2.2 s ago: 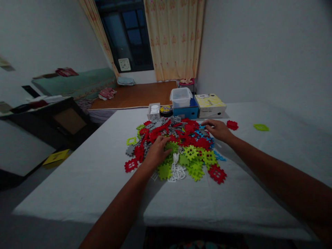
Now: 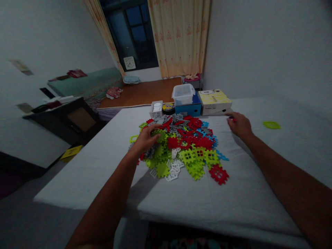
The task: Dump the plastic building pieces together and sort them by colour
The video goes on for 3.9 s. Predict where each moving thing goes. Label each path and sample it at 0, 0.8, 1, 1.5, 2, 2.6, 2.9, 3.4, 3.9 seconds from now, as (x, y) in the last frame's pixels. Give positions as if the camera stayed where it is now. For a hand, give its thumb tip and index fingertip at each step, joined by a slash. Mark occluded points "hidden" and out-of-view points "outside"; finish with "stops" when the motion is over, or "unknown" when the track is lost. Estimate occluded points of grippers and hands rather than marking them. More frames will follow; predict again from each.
red toothed piece: hidden hidden hidden hidden (203, 142) (201, 145) (223, 120) (232, 123) (232, 123)
left hand: (160, 135)/(163, 127) (165, 140)/(166, 130) (164, 139)/(167, 130) (174, 142)/(173, 132) (171, 144)/(171, 133) (174, 148)/(184, 145) (171, 142)/(178, 139) (171, 146)/(177, 139) (156, 131)/(159, 128)
right hand: (226, 120)/(222, 116) (184, 161)/(184, 156) (184, 147)/(182, 146) (177, 138)/(178, 137) (205, 134)/(203, 132) (202, 145)/(203, 141) (227, 121)/(228, 120) (198, 133)/(196, 130) (179, 161)/(172, 160)

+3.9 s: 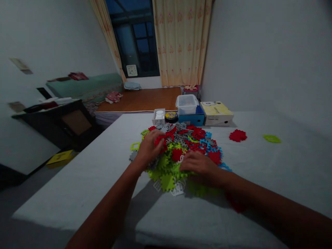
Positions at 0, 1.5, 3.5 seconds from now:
left hand: (163, 141)/(166, 137) (168, 152)/(173, 146) (147, 142)/(151, 141)
right hand: (187, 174)/(180, 172) (183, 166)/(176, 157) (283, 138)/(283, 135)

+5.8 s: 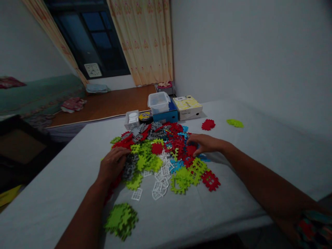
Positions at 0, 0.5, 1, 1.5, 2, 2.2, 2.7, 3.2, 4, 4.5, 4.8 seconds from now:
red toothed piece: (191, 150) (198, 127) (204, 128) (209, 124) (209, 124) (209, 124) (209, 124) (209, 124) (209, 124) hidden hidden
lime green frame piece: hidden hidden hidden (134, 182) (124, 203) (125, 203) (125, 203) (125, 203) (125, 203) hidden hidden
lime green toothed piece: hidden hidden hidden hidden hidden hidden hidden (136, 153) (137, 149) (121, 200) (120, 203)
left hand: (125, 155)/(130, 153) (125, 155)/(130, 154) (143, 160)/(147, 156) (146, 164)/(150, 158) (123, 194)/(130, 191) (127, 193)/(130, 190) (150, 156)/(151, 145) (142, 158)/(141, 153) (133, 147)/(133, 146) (117, 195)/(121, 192) (137, 157)/(140, 151)
right hand: (193, 155)/(187, 146) (201, 128)/(202, 129) (204, 126)/(204, 124) (200, 130)/(198, 127) (199, 132)/(197, 130) (199, 132)/(197, 130) (199, 133)/(196, 131) (198, 133)/(196, 132) (199, 132)/(197, 131) (205, 128)/(203, 127) (204, 129)/(202, 127)

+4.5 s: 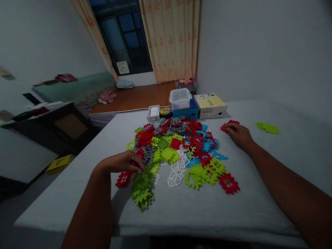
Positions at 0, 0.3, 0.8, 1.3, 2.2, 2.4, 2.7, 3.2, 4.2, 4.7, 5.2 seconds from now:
stack of lime green pieces: (143, 196) (143, 196) (143, 196) (143, 196) (143, 196) (143, 196) (143, 196) (143, 196) (141, 196) (123, 226) outside
red toothed piece: hidden hidden hidden (195, 142) (235, 124) (233, 125) (233, 125) (233, 125) hidden hidden hidden
lime green toothed piece: hidden (157, 145) (155, 150) (151, 166) (151, 166) (151, 166) (151, 166) hidden hidden hidden hidden
left hand: (140, 173)/(143, 172) (157, 146)/(159, 141) (154, 146)/(157, 141) (149, 163)/(154, 161) (154, 158)/(156, 160) (156, 160)/(158, 162) (155, 161)/(158, 162) (154, 158)/(160, 155) (150, 143)/(154, 142) (149, 143)/(152, 141) (153, 150)/(155, 146)
right hand: (228, 129)/(225, 127) (226, 129)/(224, 127) (227, 126)/(226, 126) (197, 149)/(196, 135) (236, 124)/(239, 122) (221, 127)/(220, 123) (202, 138)/(200, 134) (181, 158)/(177, 157) (147, 209)/(137, 182) (135, 246)/(117, 221) (139, 248)/(124, 248)

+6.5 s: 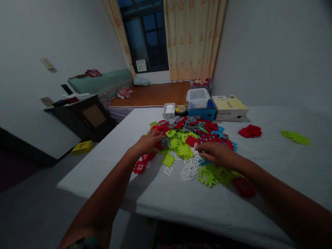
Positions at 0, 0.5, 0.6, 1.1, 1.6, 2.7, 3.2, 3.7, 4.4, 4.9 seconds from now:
grey window piece: hidden hidden hidden hidden (194, 141) (268, 157) stops
red toothed piece: hidden hidden hidden hidden hidden (215, 142) (234, 128) (264, 129) (261, 132) (261, 132)
left hand: (158, 152)/(166, 140) (169, 137)/(172, 128) (168, 135)/(171, 127) (182, 140)/(184, 135) (193, 142)/(193, 138) (189, 151)/(193, 150) stops
right hand: (200, 156)/(195, 154) (187, 157)/(181, 144) (191, 152)/(186, 140) (207, 141)/(203, 134) (198, 142)/(196, 136) (215, 146)/(214, 135) (231, 130)/(231, 130) (260, 128)/(264, 125) (227, 148)/(226, 143) (231, 144)/(227, 142)

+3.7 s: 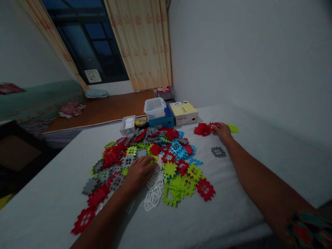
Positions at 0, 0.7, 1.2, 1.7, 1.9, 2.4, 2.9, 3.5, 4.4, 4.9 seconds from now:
red toothed piece: (188, 149) (188, 149) (193, 150) (227, 124) (212, 127) (202, 128) (202, 128) hidden hidden hidden
red toothed piece: hidden hidden hidden hidden hidden (169, 158) (170, 162) (206, 129) stops
right hand: (210, 127)/(212, 123) (189, 154)/(188, 149) (190, 149)/(188, 148) (225, 122)/(226, 120) (212, 126)/(213, 125) (198, 133)/(197, 134) (173, 169)/(166, 161) (209, 128)/(209, 127) (213, 127)/(212, 124) (228, 128)/(225, 125)

